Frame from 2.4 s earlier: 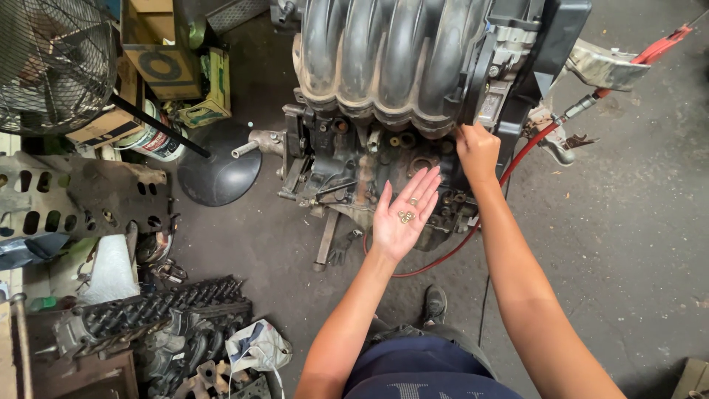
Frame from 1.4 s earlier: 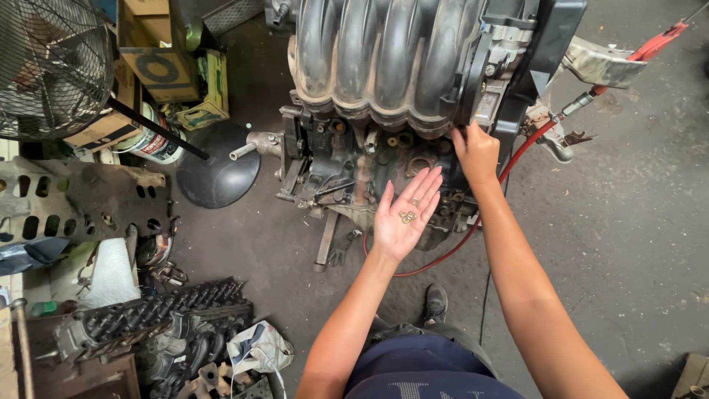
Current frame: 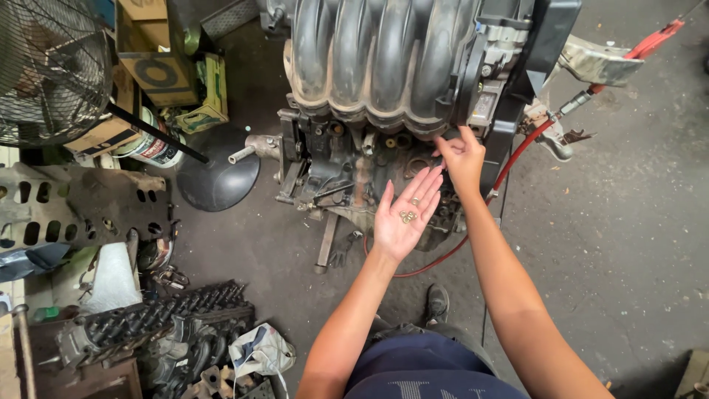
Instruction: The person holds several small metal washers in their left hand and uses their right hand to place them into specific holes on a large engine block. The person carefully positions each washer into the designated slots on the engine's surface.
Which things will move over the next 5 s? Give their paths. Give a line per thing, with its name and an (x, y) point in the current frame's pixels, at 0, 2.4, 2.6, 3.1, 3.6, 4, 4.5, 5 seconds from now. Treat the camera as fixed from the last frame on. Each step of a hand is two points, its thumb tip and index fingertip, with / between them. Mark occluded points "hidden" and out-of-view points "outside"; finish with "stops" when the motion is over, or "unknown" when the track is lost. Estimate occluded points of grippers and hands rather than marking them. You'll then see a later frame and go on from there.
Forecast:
bunch of small metal washers: (408, 216) (422, 210) (420, 209) (420, 210) (416, 211) (419, 210) (422, 208) (424, 213)
left hand: (389, 182)/(426, 169) (403, 174)/(441, 162) (401, 175)/(440, 162) (401, 176)/(438, 162) (396, 177)/(433, 162) unknown
right hand: (440, 138)/(452, 118) (456, 118)/(486, 86) (454, 124)/(484, 84) (455, 116)/(483, 87) (489, 101)/(475, 86) (479, 92)/(478, 83) (480, 90)/(479, 81) (446, 201)/(447, 190)

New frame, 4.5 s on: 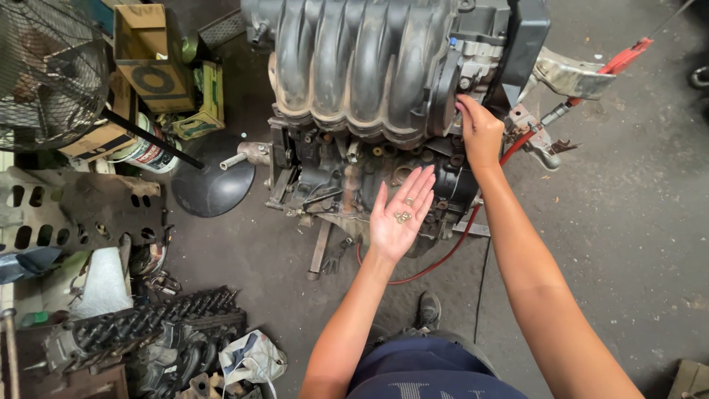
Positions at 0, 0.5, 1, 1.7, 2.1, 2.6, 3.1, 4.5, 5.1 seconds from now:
bunch of small metal washers: (402, 216) (404, 221) (372, 246) (301, 256) (319, 223) (321, 216) (318, 229) stops
small metal washer: hidden hidden (374, 241) (355, 213) hidden hidden hidden hidden hidden
left hand: (382, 184)/(418, 169) (374, 191)/(415, 171) (351, 219)/(380, 201) (293, 226)/(317, 215) (315, 194)/(340, 187) (316, 189)/(342, 183) (314, 201)/(339, 195) (306, 201)/(332, 194) (307, 200)/(332, 192)
right hand: (458, 104)/(457, 95) (423, 210)/(424, 199) (379, 250)/(377, 243) (353, 215)/(353, 207) (379, 138)/(384, 135) (388, 133)/(387, 135) (381, 125)/(387, 136) (380, 129)/(387, 139) (387, 130)/(394, 136)

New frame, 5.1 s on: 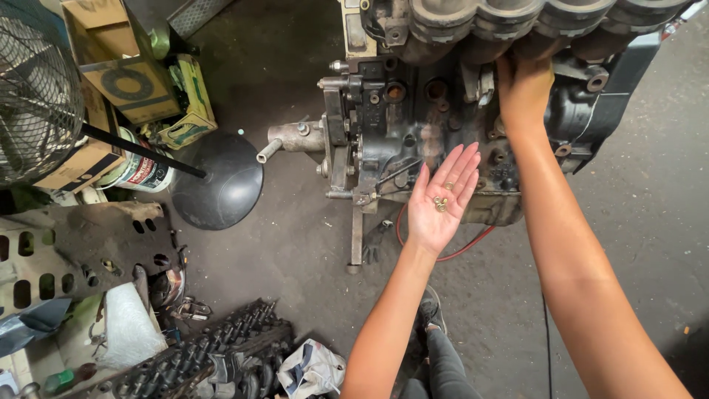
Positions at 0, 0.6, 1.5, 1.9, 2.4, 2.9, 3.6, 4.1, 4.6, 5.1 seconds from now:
bunch of small metal washers: (441, 203) (440, 201) (443, 201) (446, 199) (443, 206) (442, 204) (440, 206) (440, 203) (432, 186) (407, 189)
left hand: (424, 164)/(459, 146) (424, 162)/(460, 144) (428, 161)/(461, 143) (435, 164)/(463, 144) (431, 169)/(462, 152) (428, 167)/(459, 149) (426, 167)/(457, 149) (425, 165)/(457, 146) (415, 149)/(447, 128) (376, 152)/(416, 124)
right hand: (500, 52)/(514, 57) (508, 56)/(517, 47) (509, 67)/(502, 48) (517, 68)/(526, 67) (505, 40)/(530, 46) (508, 38)/(530, 37) (508, 25)/(525, 23) (508, 32)/(526, 31) (505, 33)/(524, 33) (497, 50)/(517, 48)

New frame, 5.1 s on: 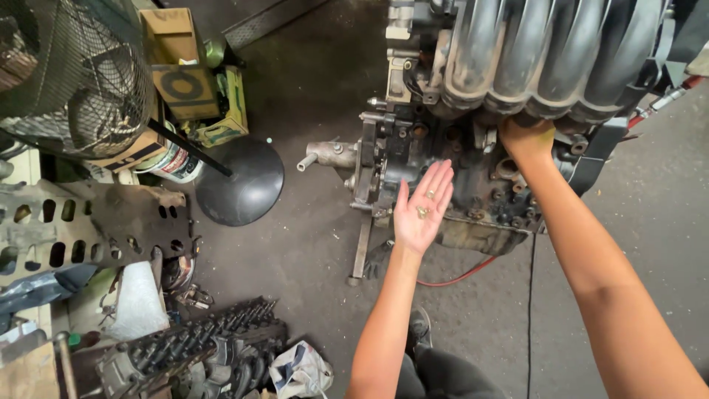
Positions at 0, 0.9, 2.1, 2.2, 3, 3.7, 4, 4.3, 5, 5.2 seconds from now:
bunch of small metal washers: (423, 211) (413, 203) (369, 166) (377, 163) (393, 179) (385, 183) (380, 173) (377, 166) (376, 161) (374, 161)
small metal washer: hidden hidden (408, 143) (436, 128) (446, 143) hidden hidden hidden hidden hidden
left hand: (404, 179)/(437, 164) (387, 172)/(423, 153) (373, 136)/(398, 133) (382, 133)/(407, 130) (397, 151)/(418, 149) (380, 149)/(408, 145) (379, 140)/(407, 138) (375, 134)/(405, 134) (378, 128)/(406, 130) (377, 128)/(405, 129)
right hand: (506, 117)/(521, 118) (500, 141)/(517, 143) (406, 148)/(412, 141) (436, 131)/(440, 129) (446, 143)/(451, 141) (462, 121)/(465, 120) (468, 127)/(464, 128) stops

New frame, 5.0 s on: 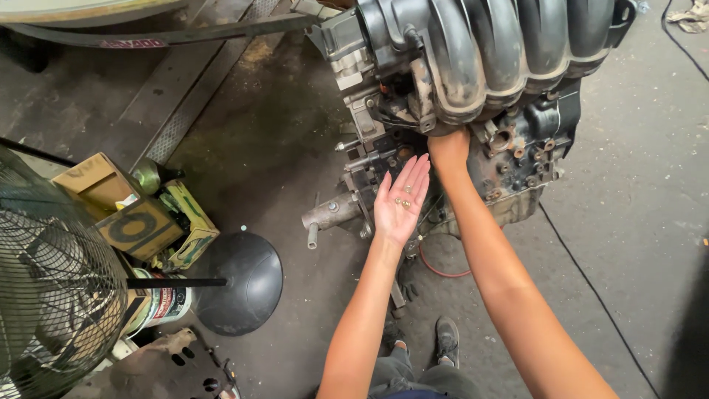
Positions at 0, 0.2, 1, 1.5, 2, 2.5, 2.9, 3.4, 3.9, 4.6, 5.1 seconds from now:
bunch of small metal washers: (403, 201) (402, 201) (400, 205) (402, 204) (401, 204) (400, 203) (396, 200) (398, 199) (392, 200) (396, 219) (356, 198)
left hand: (389, 171)/(414, 158) (388, 171)/(413, 158) (385, 173)/(410, 159) (386, 174)/(413, 159) (385, 173)/(411, 158) (384, 172)/(411, 157) (381, 171)/(407, 156) (379, 172)/(405, 153) (364, 175)/(396, 155) (374, 206)/(392, 182) (352, 172)/(367, 157)
right hand: (454, 123)/(451, 127) (454, 120)/(453, 124) (456, 114)/(456, 119) (456, 114)/(458, 120) (449, 114)/(453, 121) (444, 110)/(450, 118) (438, 114)/(446, 121) (434, 116)/(445, 123) (422, 145)/(436, 151) (400, 238)/(401, 228) (358, 194)/(359, 188)

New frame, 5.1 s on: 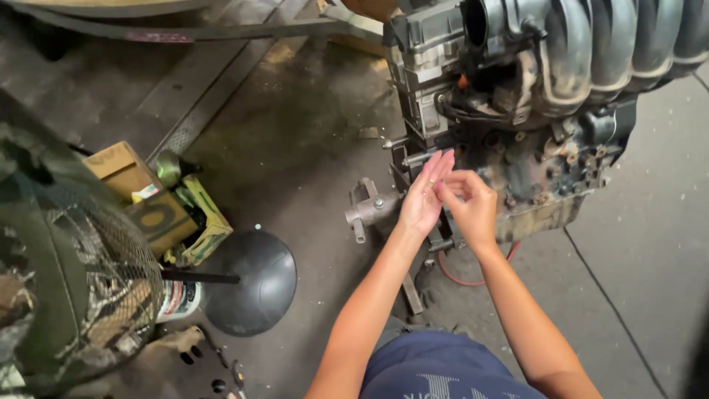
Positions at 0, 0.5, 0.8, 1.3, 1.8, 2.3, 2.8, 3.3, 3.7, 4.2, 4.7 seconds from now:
bunch of small metal washers: (427, 191) (401, 181) (396, 170) (389, 168) (391, 167) stops
small metal washer: (440, 182) (448, 151) (461, 125) (456, 120) (455, 117) hidden hidden hidden hidden hidden hidden
left hand: (428, 164)/(439, 151) (400, 149)/(423, 143) (392, 137)/(419, 131) (385, 137)/(412, 132) (386, 137)/(413, 131) (388, 135)/(416, 130) stops
right hand: (439, 185)/(441, 178) (448, 151)/(451, 144) (456, 123)/(464, 120) (455, 118)/(462, 118) (454, 116)/(460, 112) (450, 116)/(454, 113) (453, 119)/(463, 109) (456, 125)/(464, 112) (444, 116)/(460, 112) (462, 127)/(461, 114) (458, 127)/(462, 115)

